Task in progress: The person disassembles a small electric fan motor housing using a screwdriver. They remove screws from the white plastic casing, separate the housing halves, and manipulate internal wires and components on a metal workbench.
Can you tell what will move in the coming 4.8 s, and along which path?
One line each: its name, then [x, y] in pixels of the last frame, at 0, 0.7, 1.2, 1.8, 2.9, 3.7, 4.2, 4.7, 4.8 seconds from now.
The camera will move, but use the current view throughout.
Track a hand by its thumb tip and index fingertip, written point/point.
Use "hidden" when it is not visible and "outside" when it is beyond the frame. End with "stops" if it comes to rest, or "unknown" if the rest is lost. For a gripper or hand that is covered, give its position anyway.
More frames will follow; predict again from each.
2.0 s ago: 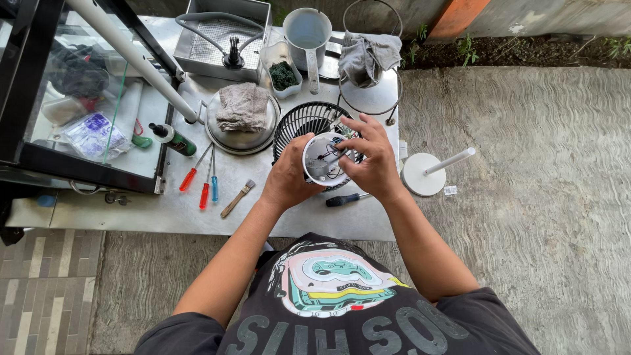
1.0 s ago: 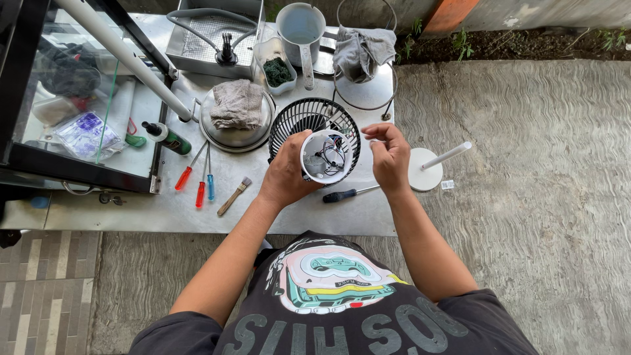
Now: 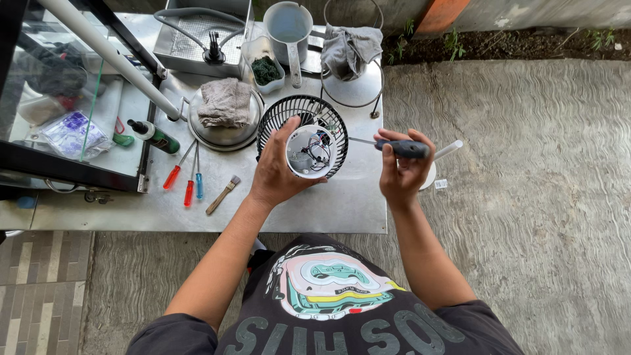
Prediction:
large dark-handled screwdriver: [390, 147] [334, 148] [334, 147] [326, 146] hidden hidden hidden hidden hidden
left hand: [325, 181]/[295, 123] [322, 174]/[303, 132] [322, 177]/[304, 132] [319, 178]/[304, 133] [317, 185]/[302, 142] [316, 187]/[302, 140] stops
right hand: [386, 146]/[407, 136] [322, 148]/[345, 138] [320, 148]/[342, 137] [310, 148]/[332, 131] [311, 146]/[336, 148] [310, 152]/[332, 160] [312, 144]/[328, 159] [297, 147]/[313, 142] [312, 143]/[330, 160]

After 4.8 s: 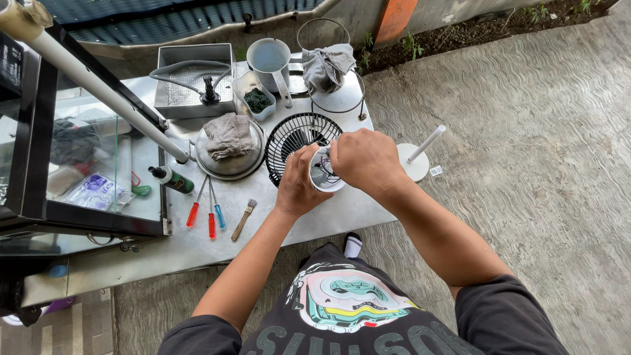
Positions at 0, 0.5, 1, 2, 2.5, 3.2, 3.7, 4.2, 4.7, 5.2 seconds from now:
right hand: [330, 146]/[347, 158] [323, 145]/[339, 147] [324, 165]/[327, 143] [337, 163]/[327, 161] [337, 161]/[334, 155] [337, 165]/[328, 157] [342, 161]/[338, 157] [330, 158]/[341, 157] [347, 163]/[349, 158] [352, 167]/[354, 162]

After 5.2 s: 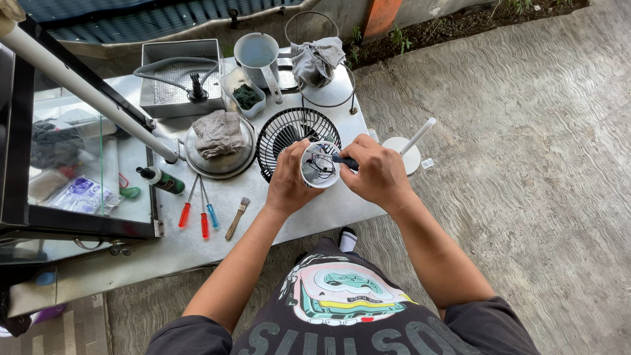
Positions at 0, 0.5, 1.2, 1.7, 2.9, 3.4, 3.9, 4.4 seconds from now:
small fan with white motor housing and black grille: [308, 152] [308, 152] [307, 152] [307, 152] [295, 148] stops
large dark-handled screwdriver: [339, 160] [340, 159] [338, 160] [339, 159] [385, 155] [359, 151] [343, 148] hidden
tiny metal screw: hidden hidden hidden hidden [318, 156] [336, 144] [315, 155] [287, 180]
left hand: [329, 182]/[308, 143] [326, 183]/[308, 144] [327, 183]/[308, 144] [327, 183]/[308, 144] [314, 165]/[315, 157] [336, 151]/[334, 147] [313, 161]/[311, 158] [287, 185]/[284, 183]
right hand: [342, 163]/[345, 158] [341, 163]/[345, 157] [339, 163]/[343, 158] [340, 163]/[344, 157] [396, 163]/[394, 155] [362, 158]/[368, 150] [342, 155]/[345, 141] [304, 173]/[299, 167]

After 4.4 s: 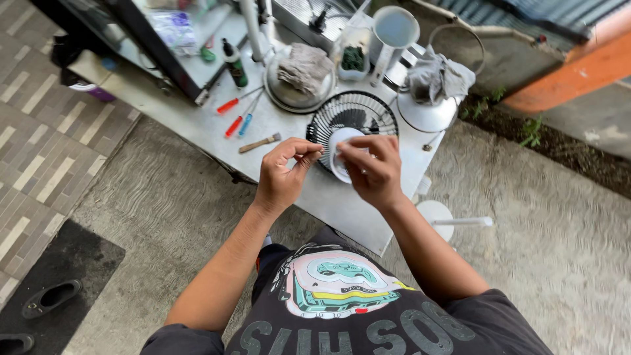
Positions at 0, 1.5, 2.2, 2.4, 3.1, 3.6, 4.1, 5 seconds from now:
tiny metal screw: [323, 149] outside hidden hidden hidden hidden hidden hidden
left hand: [319, 153]/[319, 149] outside outside outside [127, 50]/[122, 40] [247, 165]/[248, 162] [315, 177]/[320, 175] [350, 122]/[352, 115]
right hand: [343, 156]/[341, 147] outside outside outside [202, 55]/[199, 48] [300, 187]/[300, 183] [368, 223]/[363, 211] [380, 175]/[389, 168]

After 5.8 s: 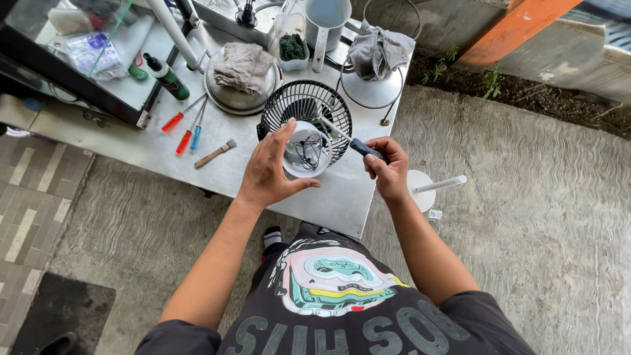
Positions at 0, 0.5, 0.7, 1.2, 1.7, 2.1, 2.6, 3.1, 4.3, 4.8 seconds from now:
large dark-handled screwdriver: [359, 146] [350, 175] [344, 193] [335, 182] [327, 195] [327, 178] [346, 189] [330, 192] [323, 195] [311, 196]
left hand: [319, 187]/[291, 123] [305, 196]/[296, 128] [307, 196]/[301, 131] [308, 191]/[305, 156] [304, 191]/[312, 152] [306, 197]/[299, 185] [303, 191]/[309, 162] [304, 191]/[310, 158] [299, 184]/[308, 156] [300, 185]/[308, 155]
right hand: [368, 156]/[368, 147] [358, 184]/[367, 176] [352, 200]/[361, 192] [330, 189]/[339, 184] [326, 199]/[333, 196] [324, 184]/[332, 178] [347, 195]/[357, 189] [328, 196]/[337, 194] [313, 201]/[333, 187] [301, 210]/[310, 187]

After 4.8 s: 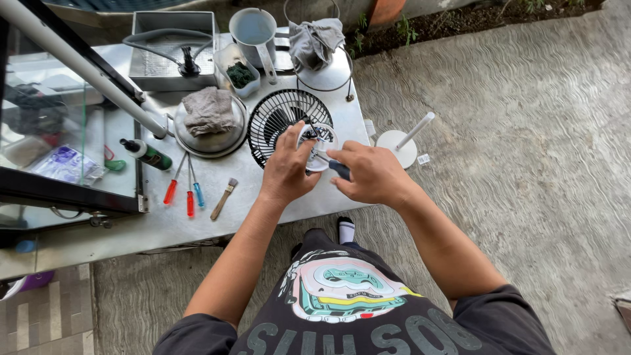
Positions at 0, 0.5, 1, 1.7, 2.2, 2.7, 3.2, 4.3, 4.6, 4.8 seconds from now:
right hand: [334, 180]/[330, 161] [348, 182]/[339, 171] [346, 178]/[345, 160] [351, 159]/[358, 163] [350, 160]/[355, 162] [348, 161]/[355, 162] [347, 163]/[356, 165] [353, 168]/[351, 162] stops

